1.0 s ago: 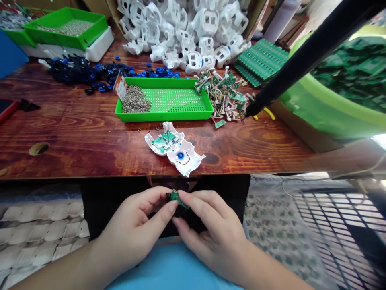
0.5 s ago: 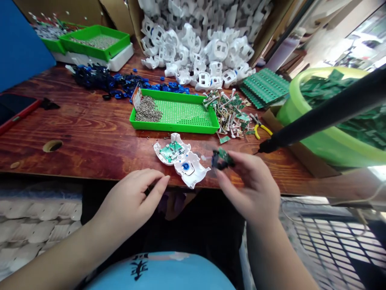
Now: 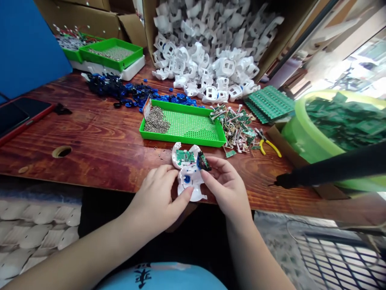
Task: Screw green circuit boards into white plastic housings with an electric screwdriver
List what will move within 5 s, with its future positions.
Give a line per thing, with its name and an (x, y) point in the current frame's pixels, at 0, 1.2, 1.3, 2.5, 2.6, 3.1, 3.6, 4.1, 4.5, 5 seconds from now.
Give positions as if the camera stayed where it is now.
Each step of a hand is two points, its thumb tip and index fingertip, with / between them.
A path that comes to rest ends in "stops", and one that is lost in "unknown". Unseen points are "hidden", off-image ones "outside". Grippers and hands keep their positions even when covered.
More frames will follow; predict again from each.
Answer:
white plastic housing with green board inside: (189, 171) (177, 189) (177, 189) (173, 193) (175, 197) (177, 202) (180, 184) (181, 173) (183, 176) (183, 176)
small green circuit board with black bracket: (204, 162) (179, 210) (178, 206) (172, 203) (175, 207) (175, 213) (178, 193) (179, 177) (180, 180) (181, 180)
black electric screwdriver: (341, 168) (341, 168) (341, 168) (341, 168) (341, 168) (341, 168) (354, 143) (270, 78) (254, 63) (251, 65)
left hand: (190, 187)/(185, 176) (177, 229)/(176, 173) (182, 220)/(178, 175) (177, 203)/(174, 179) (177, 208)/(175, 180) (181, 211)/(180, 185) (186, 191)/(185, 175) (190, 174)/(192, 169) (189, 173)/(187, 172) (189, 173)/(186, 171)
right hand: (202, 173)/(206, 160) (194, 228)/(186, 199) (194, 223)/(184, 197) (203, 210)/(201, 191) (194, 213)/(190, 199) (185, 218)/(180, 214) (331, 130)/(356, 117) (276, 80)/(272, 79) (240, 78)/(243, 82) (236, 80)/(240, 85)

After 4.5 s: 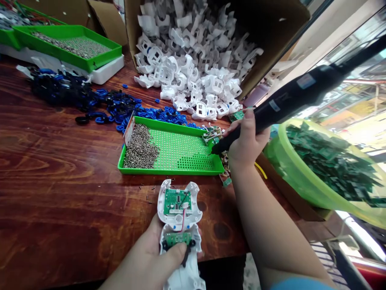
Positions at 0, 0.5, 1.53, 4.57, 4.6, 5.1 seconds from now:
black electric screwdriver: (277, 107) (272, 107) hidden (308, 93) hidden hidden
left hand: (193, 236)/(184, 217) (192, 233)/(182, 216) (196, 234)/(181, 209) unknown
right hand: (248, 113)/(246, 114) (243, 113)/(243, 116) (290, 158)/(262, 146) (259, 105)/(254, 107) (272, 104)/(263, 106) unknown

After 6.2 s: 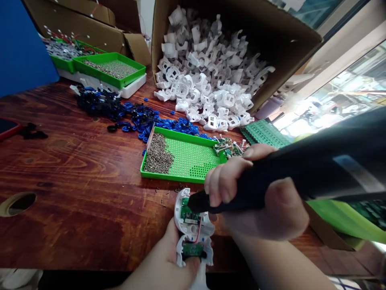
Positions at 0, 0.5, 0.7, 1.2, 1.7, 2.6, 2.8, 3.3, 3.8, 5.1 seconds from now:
white plastic housing with green board inside: (194, 239) (193, 233) (193, 231) (189, 229) (184, 227) stops
small green circuit board with black bracket: (193, 251) (192, 244) (192, 241) (189, 241) (185, 237) stops
black electric screwdriver: (296, 172) (267, 121) (266, 121) (270, 124) hidden hidden hidden hidden (372, 214) hidden
left hand: (209, 250)/(197, 213) (210, 255)/(196, 219) (215, 251)/(190, 216) (212, 247)/(192, 218) (204, 244)/(193, 206) (206, 245)/(199, 209) (207, 248)/(195, 205) (204, 253)/(189, 201) (202, 247)/(199, 220) (202, 248)/(195, 214)
right hand: (287, 180)/(256, 158) (241, 126)/(240, 125) (240, 126)/(240, 125) (243, 126)/(243, 125) unknown

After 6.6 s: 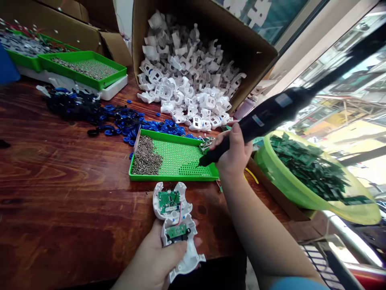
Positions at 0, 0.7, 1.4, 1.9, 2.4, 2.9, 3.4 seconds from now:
black electric screwdriver: (256, 123) (236, 117) (269, 176) hidden (264, 221) (270, 222) (280, 129)
left hand: (195, 234)/(182, 212) (195, 230)/(181, 211) (197, 236)/(185, 207) (195, 241)/(182, 201) (196, 240)/(181, 201) (199, 244)/(183, 197) (195, 243)/(185, 215)
right hand: (236, 125)/(232, 125) (216, 122)/(217, 123) unknown

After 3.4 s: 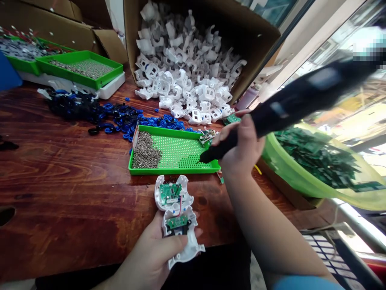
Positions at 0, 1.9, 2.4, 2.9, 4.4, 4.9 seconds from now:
white plastic housing with green board inside: (177, 214) (178, 211) (180, 214) (182, 217) outside outside
small green circuit board with black bracket: (177, 223) (177, 219) (180, 222) (182, 225) outside hidden
black electric screwdriver: (274, 113) hidden (283, 221) (291, 213) (265, 120) (265, 120)
left hand: (193, 230)/(185, 206) (200, 225)/(184, 187) unknown

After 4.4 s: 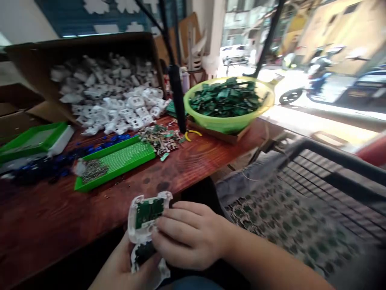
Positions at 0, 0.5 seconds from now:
left hand: (160, 249)/(151, 219) (155, 241)/(159, 220)
right hand: (162, 251)/(153, 240) (164, 238)/(149, 232)

